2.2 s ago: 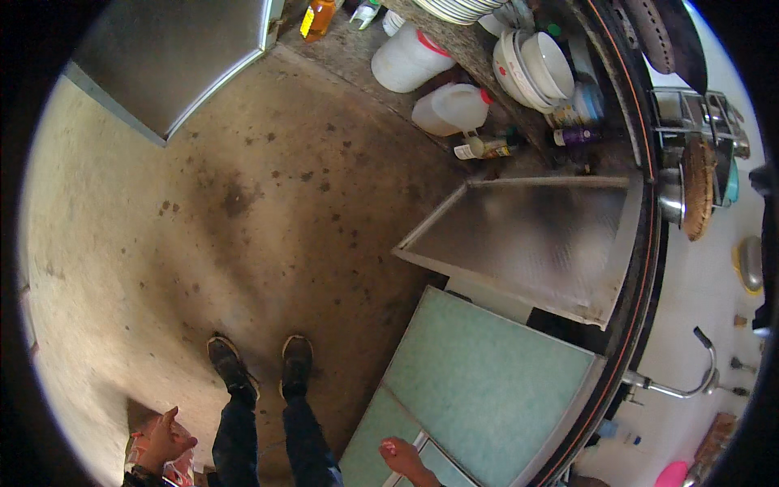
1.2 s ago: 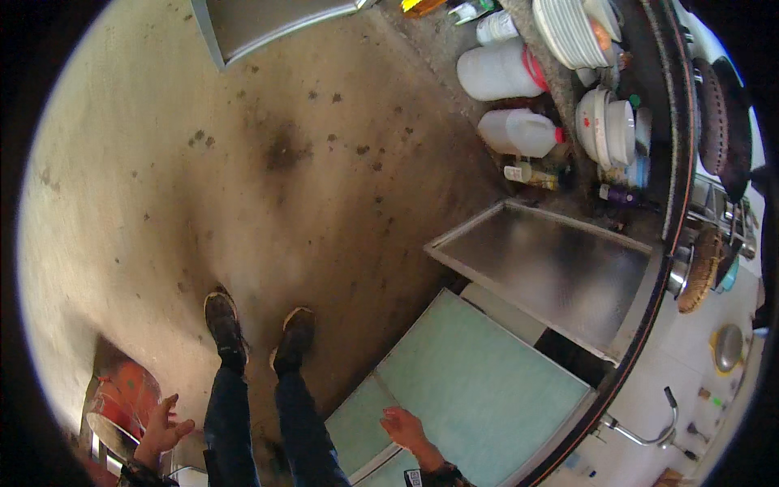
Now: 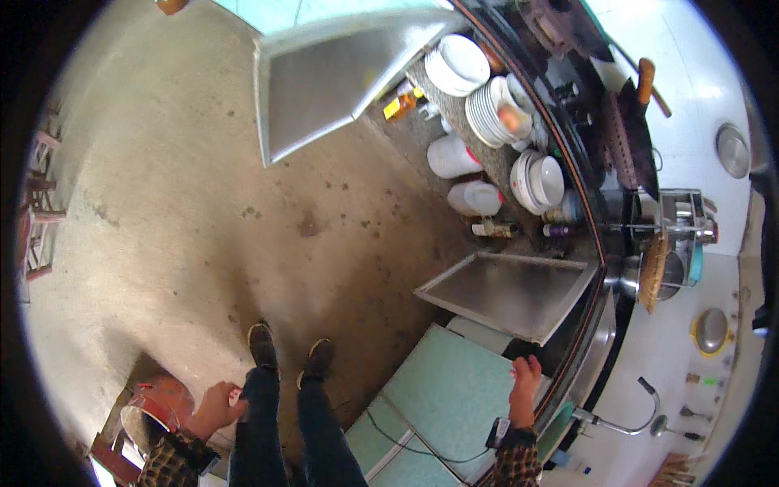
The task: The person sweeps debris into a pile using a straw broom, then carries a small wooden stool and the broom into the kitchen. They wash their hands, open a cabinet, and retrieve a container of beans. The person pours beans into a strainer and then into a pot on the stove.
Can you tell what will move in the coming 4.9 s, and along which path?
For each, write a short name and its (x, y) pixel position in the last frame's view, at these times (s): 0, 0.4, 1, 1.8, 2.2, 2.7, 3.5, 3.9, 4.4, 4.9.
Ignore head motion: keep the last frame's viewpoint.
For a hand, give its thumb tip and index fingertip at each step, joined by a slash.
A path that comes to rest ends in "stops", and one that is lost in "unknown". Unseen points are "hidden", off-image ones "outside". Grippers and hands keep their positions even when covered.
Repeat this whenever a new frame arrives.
metal-framed green cabinet door: (335, 83) (335, 83) (334, 87) (443, 120) (443, 120) (443, 120) hidden hidden hidden hidden
metal-framed green cabinet door: (511, 292) (512, 289) (524, 245) (534, 215) (509, 195) hidden hidden hidden hidden hidden
left hand: (246, 405)/(238, 393) (188, 311)/(177, 285) (286, 103)/(266, 70) (522, 161)/(524, 162) (317, 155)/(307, 172) (111, 260)/(117, 274) (82, 331)/(99, 345) (87, 380)/(103, 385) unknown
right hand: (518, 360)/(527, 354) (524, 320)/(522, 322) (523, 239)/(520, 234) (506, 231)/(497, 232) (475, 201)/(466, 206) (298, 65)/(314, 73) (60, 111)/(61, 110) (33, 225)/(35, 224) unknown

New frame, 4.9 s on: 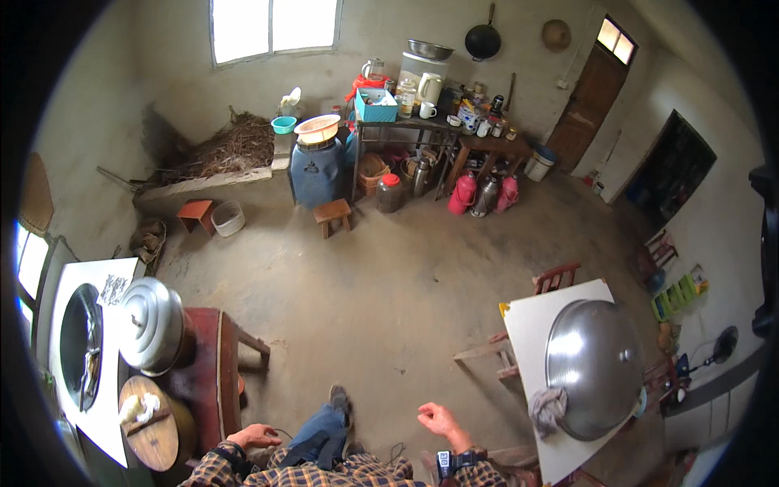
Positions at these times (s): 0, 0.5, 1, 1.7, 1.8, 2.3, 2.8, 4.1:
clear plastic jar with label: (405, 100) (405, 100) (405, 100) (407, 103) (407, 103) (418, 99) (425, 86) (372, 132)
clear plastic jar lid: (407, 83) (407, 83) (407, 83) (409, 90) (410, 89) (418, 83) (424, 71) (383, 97)
left hand: (282, 443)/(275, 436) (346, 266)/(345, 267) (397, 162)/(394, 168) (413, 105)/(410, 88) (414, 105)/(412, 94) (420, 101)/(415, 90) (423, 89)/(414, 74) (368, 141)/(344, 154)
right hand: (418, 418)/(419, 410) (482, 283)/(483, 280) (490, 208)/(488, 208) (487, 190)/(489, 192) (485, 188)/(486, 191) (490, 167)/(489, 171) (478, 163)/(478, 164) (389, 117)/(364, 108)

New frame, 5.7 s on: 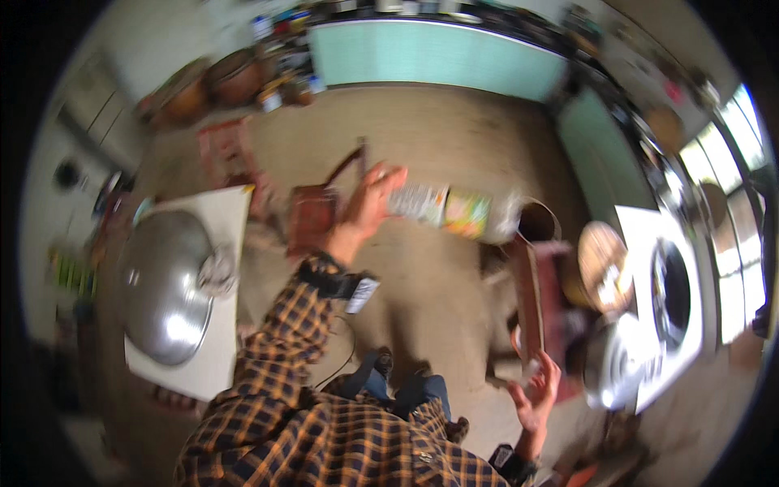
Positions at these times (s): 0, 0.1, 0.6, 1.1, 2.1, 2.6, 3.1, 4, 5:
clear plastic jar with label: (453, 209) (378, 132) (443, 115) (507, 48) (537, 43) (564, 39) (590, 74) (653, 114) (655, 121)
clear plastic jar lid: (531, 377) (529, 355) (539, 204) (547, 107) (581, 91) (615, 92) (614, 133) (666, 207) (668, 206)
left hand: (394, 173)/(398, 166) (330, 157)/(371, 141) (419, 124)/(407, 100) (469, 64)/(457, 48) (512, 34)/(523, 49) (555, 40)/(564, 52) (578, 73)/(580, 74) (634, 120)/(638, 130) (639, 129)/(644, 136)
right hand: (508, 386)/(541, 355) (511, 360)/(541, 330) (527, 224)/(539, 195) (552, 117)/(544, 113) (598, 103)/(580, 97) (620, 101)/(614, 100) (606, 133)/(616, 144) (660, 205)/(669, 214) (639, 156)/(641, 159)

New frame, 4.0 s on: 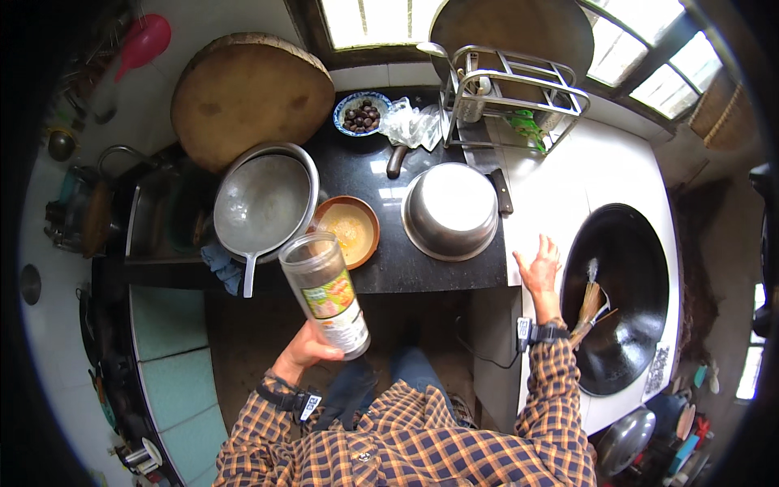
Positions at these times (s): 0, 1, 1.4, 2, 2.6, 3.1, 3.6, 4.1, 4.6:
clear plastic jar with label: (326, 295) (332, 222) (320, 242) (379, 244) (348, 225) stops
single red bean: hidden (372, 244) (385, 235) (408, 220) hidden hidden hidden hidden hidden
left hand: (340, 357)/(355, 303) (346, 282)/(355, 235) (341, 303)/(344, 253) (375, 292)/(364, 246) (372, 289)/(349, 266) (424, 207)/(397, 210) (413, 209)/(395, 213) (396, 191)/(399, 212) (396, 192)/(405, 215)
right hand: (514, 255)/(539, 237) (398, 257)/(404, 252) (378, 251)/(382, 245) (417, 228)/(419, 220) (488, 233)/(492, 231) (489, 225)/(491, 230) (489, 221)/(490, 226) (488, 216)/(487, 218) (485, 205)/(488, 219)

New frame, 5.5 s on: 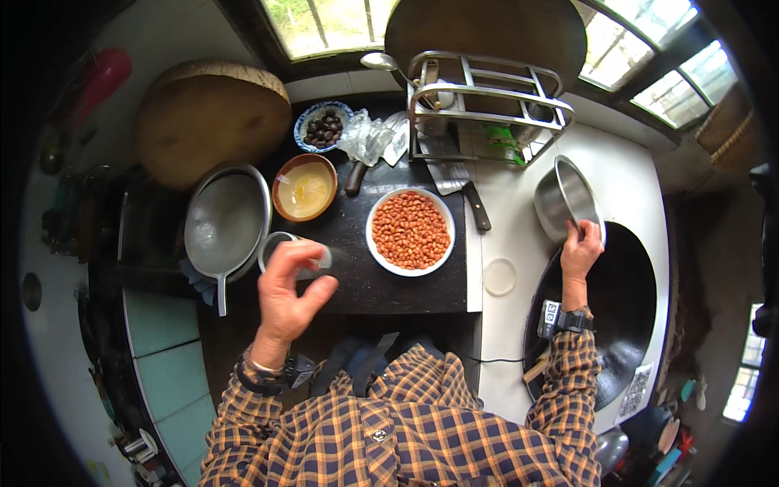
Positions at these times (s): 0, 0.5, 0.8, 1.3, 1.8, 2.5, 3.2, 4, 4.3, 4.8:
clear plastic jar with label: (292, 256) (292, 256) (292, 256) (297, 257) (138, 243) (137, 271) (121, 274) (108, 281) (99, 280) (99, 278)
white bowl of red beans: (410, 231) (410, 231) (409, 233) (410, 234) (281, 193) (240, 214) (260, 214) (236, 223) stops
left hand: (332, 281)/(321, 253) (290, 285)/(255, 243) (307, 289)/(266, 229) (309, 279)/(281, 221) (144, 259)/(117, 211) (140, 282)/(113, 245) (122, 290)/(104, 239) (103, 293)/(95, 250) (94, 290)/(87, 251) (94, 286)/(90, 254)
right hand: (570, 222)/(577, 228) (512, 255)/(526, 236) (437, 271)/(444, 249) (440, 271)/(445, 248) (338, 229)/(340, 201) (269, 218)/(272, 227) (280, 218)/(286, 197) (123, 273)/(114, 246) unknown

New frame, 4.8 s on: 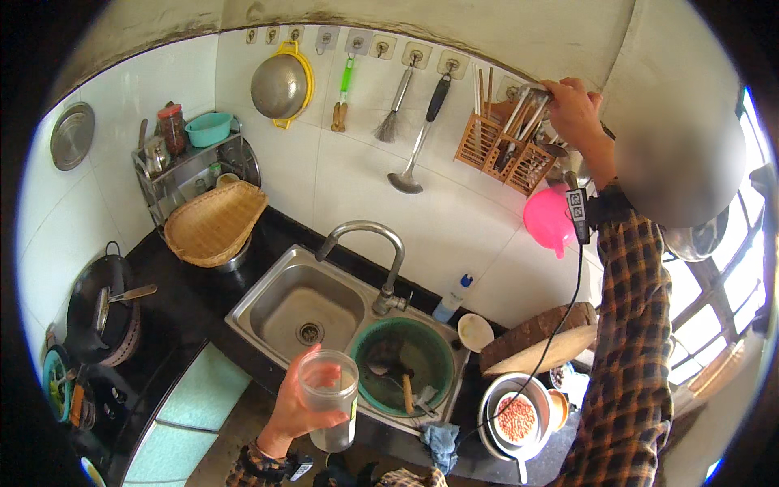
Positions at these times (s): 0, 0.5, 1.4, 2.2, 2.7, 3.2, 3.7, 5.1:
clear plastic jar with label: (330, 399) (368, 370) (524, 449) (498, 440) (479, 446) (481, 443) (514, 433) (490, 433)
long-handled metal ladle: (532, 122) (551, 235) (531, 440) (543, 431) (532, 433) (529, 436) (537, 434) (533, 420)
left hand: (347, 419)/(319, 346) (380, 422)/(374, 331) (528, 458)/(530, 408) (512, 441)/(506, 407) (498, 450)/(491, 418) (501, 446)/(495, 422) (519, 446)/(528, 414) (509, 441)/(502, 408)

